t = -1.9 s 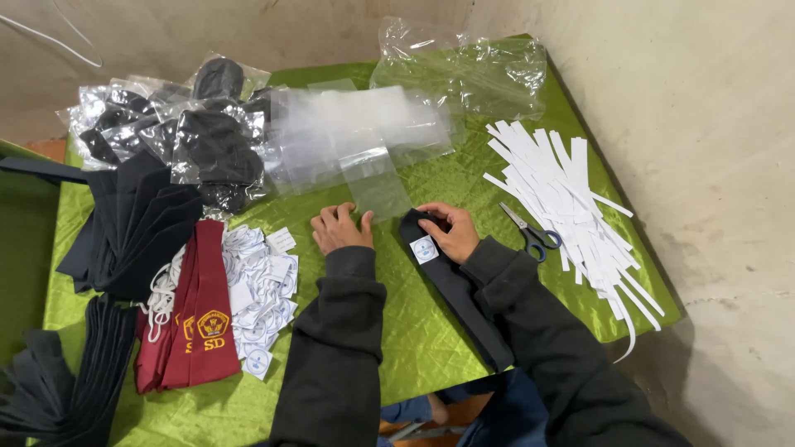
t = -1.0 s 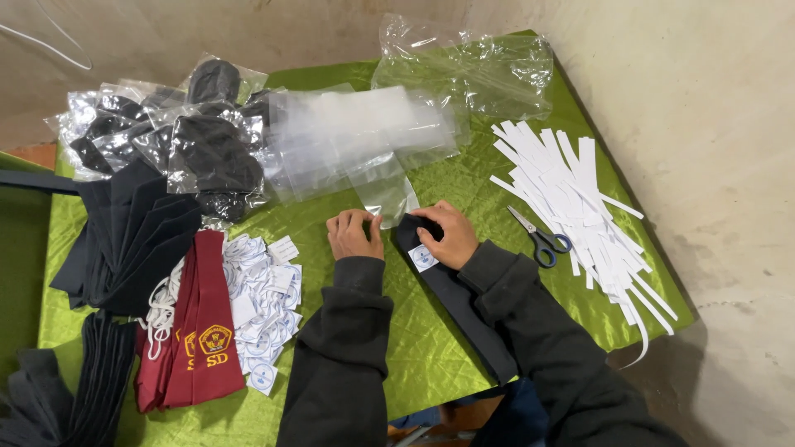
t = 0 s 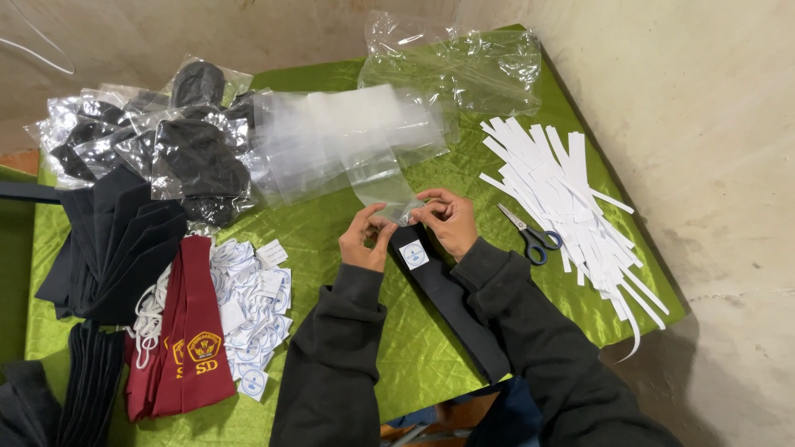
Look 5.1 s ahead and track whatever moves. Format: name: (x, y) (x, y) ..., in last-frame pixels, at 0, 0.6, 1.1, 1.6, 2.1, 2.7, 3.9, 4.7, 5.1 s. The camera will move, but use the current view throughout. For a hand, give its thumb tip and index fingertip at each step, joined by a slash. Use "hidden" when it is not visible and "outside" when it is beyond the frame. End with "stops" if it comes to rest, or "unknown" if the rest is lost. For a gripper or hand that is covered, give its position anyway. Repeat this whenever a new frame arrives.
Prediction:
white label with blue logo: (414, 255) (414, 255) (414, 255) (414, 255) (412, 256) (407, 262) (410, 257) (408, 266) (411, 270)
narrow clear plastic sleeve: (371, 168) (367, 172) (367, 176) (366, 174) (355, 167) (369, 166) stops
left hand: (393, 223)/(383, 206) (392, 222)/(393, 220) (391, 223)/(390, 232) (372, 220)/(376, 222) (347, 217)/(352, 214) (367, 216)/(371, 210) (375, 213)/(377, 216) (355, 218)/(355, 208) (375, 233)/(369, 215)
right hand: (410, 213)/(417, 197) (407, 215)/(401, 196) (404, 226)/(404, 197) (410, 224)/(404, 198) (401, 232)/(420, 218) (398, 242)/(402, 228) (408, 230)/(420, 188) (404, 230)/(407, 200) (405, 233)/(400, 220)

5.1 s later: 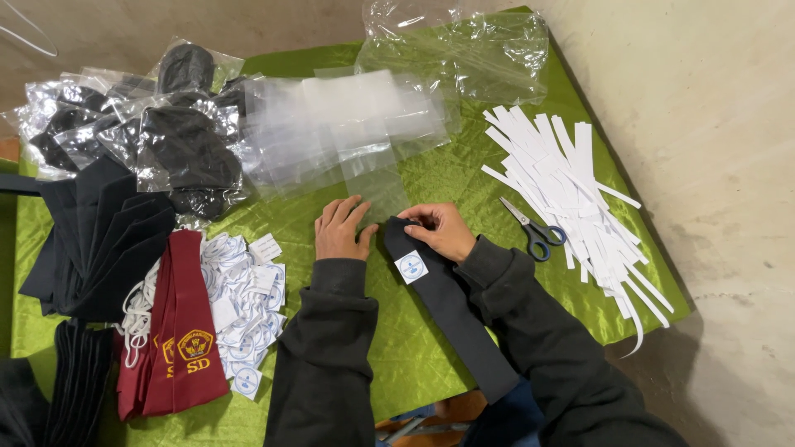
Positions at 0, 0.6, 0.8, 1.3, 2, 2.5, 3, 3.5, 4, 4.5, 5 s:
black necktie: (448, 308) (434, 301) (430, 299) (431, 297) (429, 299) (424, 295) (423, 293) (427, 293) (428, 303) (429, 311) (425, 308)
white label with blue logo: (411, 267) (413, 248) (407, 248) (394, 240) (412, 233) (406, 231) (403, 231) (407, 227) (406, 237) stops
left hand: (374, 227)/(368, 208) (369, 215)/(371, 203) (391, 218)/(387, 219) (391, 239)/(366, 198) (410, 231)/(373, 193) (400, 227)/(376, 196) (389, 217)/(386, 210) (386, 211)/(386, 218) (372, 215)/(352, 192) (371, 211)/(358, 219) (379, 205)/(370, 216)
right hand: (404, 228)/(400, 214) (418, 212)/(424, 202) (410, 212)/(421, 204) (413, 208)/(424, 206) (410, 210)/(420, 204) (403, 223)/(410, 211) (402, 226)/(410, 222) (402, 222)/(412, 216) (405, 231)/(403, 204) (399, 236)/(398, 227) (395, 233)/(394, 217)

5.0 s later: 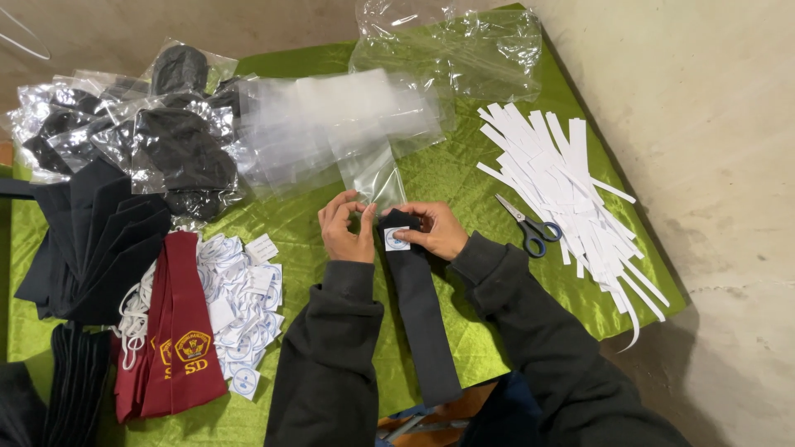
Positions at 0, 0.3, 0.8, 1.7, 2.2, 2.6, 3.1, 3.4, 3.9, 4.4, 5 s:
black necktie: (421, 307) (419, 312) (422, 305) (425, 314) (424, 311) (425, 315) (426, 319) (426, 319) (425, 325) (427, 322) (433, 325)
white label with blue logo: (397, 238) (398, 243) (400, 236) (398, 243) (397, 243) (399, 251) (400, 255) (400, 254) (394, 259) (398, 259) (406, 254)
narrow clear plastic sleeve: (365, 158) (365, 160) (372, 153) (385, 157) (388, 146) (388, 146) (383, 151) (390, 153) (392, 162) (397, 161) (385, 160)
left hand: (373, 204)/(365, 215) (367, 201)/(362, 214) (393, 210)/(383, 221) (388, 219)/(377, 219) (373, 211)/(354, 188) (342, 206)/(322, 185) (353, 203)/(355, 199) (356, 204)/(368, 192) (367, 207)/(328, 182) (374, 214)/(331, 180) (373, 215)/(335, 180)
right hand: (390, 232)/(389, 216) (393, 235)/(385, 221) (396, 230)/(395, 195) (398, 244)/(404, 175) (396, 243)/(405, 174) (396, 251)/(387, 200) (395, 254)/(384, 213) (394, 251)/(387, 228) (389, 256)/(382, 240) (391, 234)/(384, 235) (397, 238)/(395, 231)

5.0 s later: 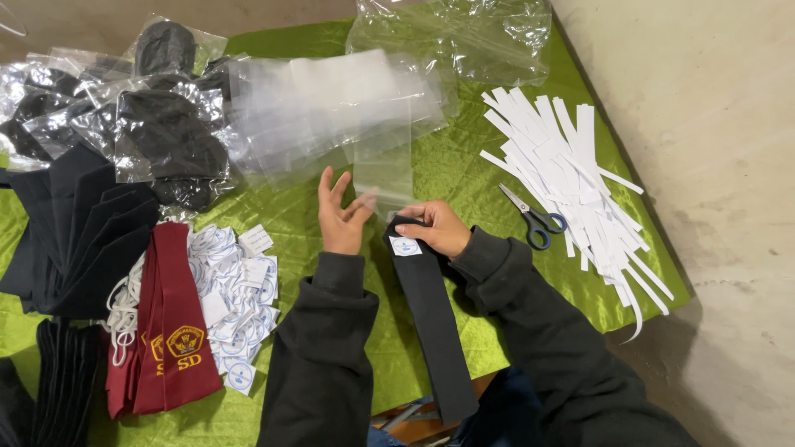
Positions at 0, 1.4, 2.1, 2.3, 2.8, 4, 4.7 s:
black necktie: (432, 318) (439, 317) (436, 310) (436, 310) (428, 292) (427, 303) (429, 307)
white label with blue logo: (405, 246) (400, 252) (399, 246) (397, 244) (393, 225) (402, 240) (404, 240)
narrow clear plastic sleeve: (384, 148) (354, 148) (363, 146) (363, 148) (354, 147) (348, 147) (366, 150)
left hand: (370, 205)/(331, 168) (353, 216)/(300, 180) (373, 204)/(375, 194) (394, 218)/(379, 189) (388, 220)/(368, 186) (351, 198)/(344, 179) (378, 206)/(359, 178)
right hand: (395, 229)/(394, 221) (392, 233)/(385, 218) (392, 226)/(391, 199) (392, 224)/(393, 196) (397, 219)/(407, 186) (400, 244)/(395, 198) (405, 194)/(404, 200)

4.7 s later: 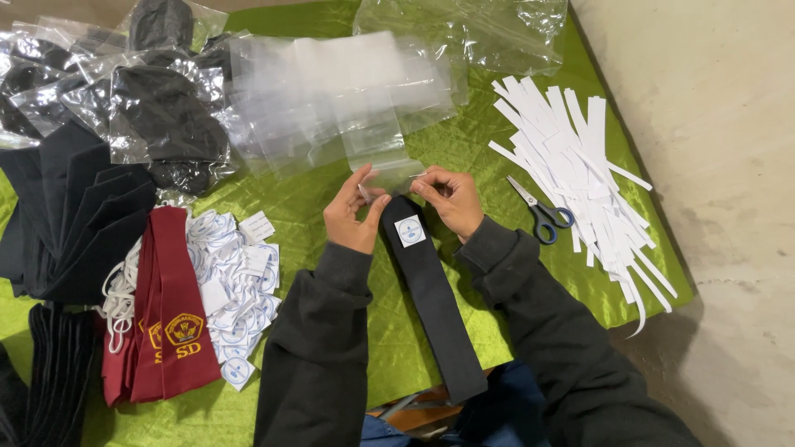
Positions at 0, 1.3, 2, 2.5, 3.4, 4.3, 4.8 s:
left hand: (385, 195)/(367, 165) (376, 188)/(376, 180) (377, 188)/(380, 183) (367, 189)/(369, 185) (378, 186)/(374, 189) (369, 184)/(369, 178) (373, 184)/(373, 179)
right hand: (413, 183)/(412, 190) (405, 194)/(422, 154) (412, 180)/(423, 197) (404, 206)/(420, 196) (404, 243)/(412, 218) (404, 234)/(410, 206) (405, 221)/(419, 182)

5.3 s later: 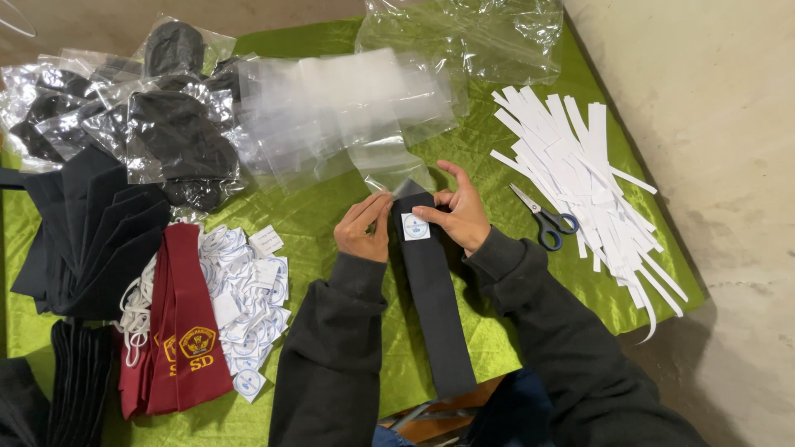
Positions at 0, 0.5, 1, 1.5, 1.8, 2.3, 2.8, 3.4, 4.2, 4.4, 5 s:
black necktie: (436, 291) (435, 288) (443, 294) (448, 279) (450, 284) (450, 289) (450, 296) (443, 294) stops
left hand: (387, 200)/(389, 193) (392, 208)/(394, 202) (381, 204)/(361, 179) (399, 220)/(377, 178) (374, 206)/(333, 181) (404, 211)/(357, 175) (400, 206)/(383, 183) (394, 203)/(371, 180) (388, 196)/(375, 180) (385, 200)/(372, 183) (396, 204)/(379, 182)
right hand: (413, 213)/(438, 163) (413, 208)/(416, 190) (410, 215)/(414, 204) (418, 200)/(424, 192) (417, 205)/(426, 205) (410, 207)/(423, 214) (410, 216)/(417, 181) (406, 226)/(415, 175) (410, 231)/(417, 175) (412, 237)/(415, 172) (412, 227)/(415, 171)

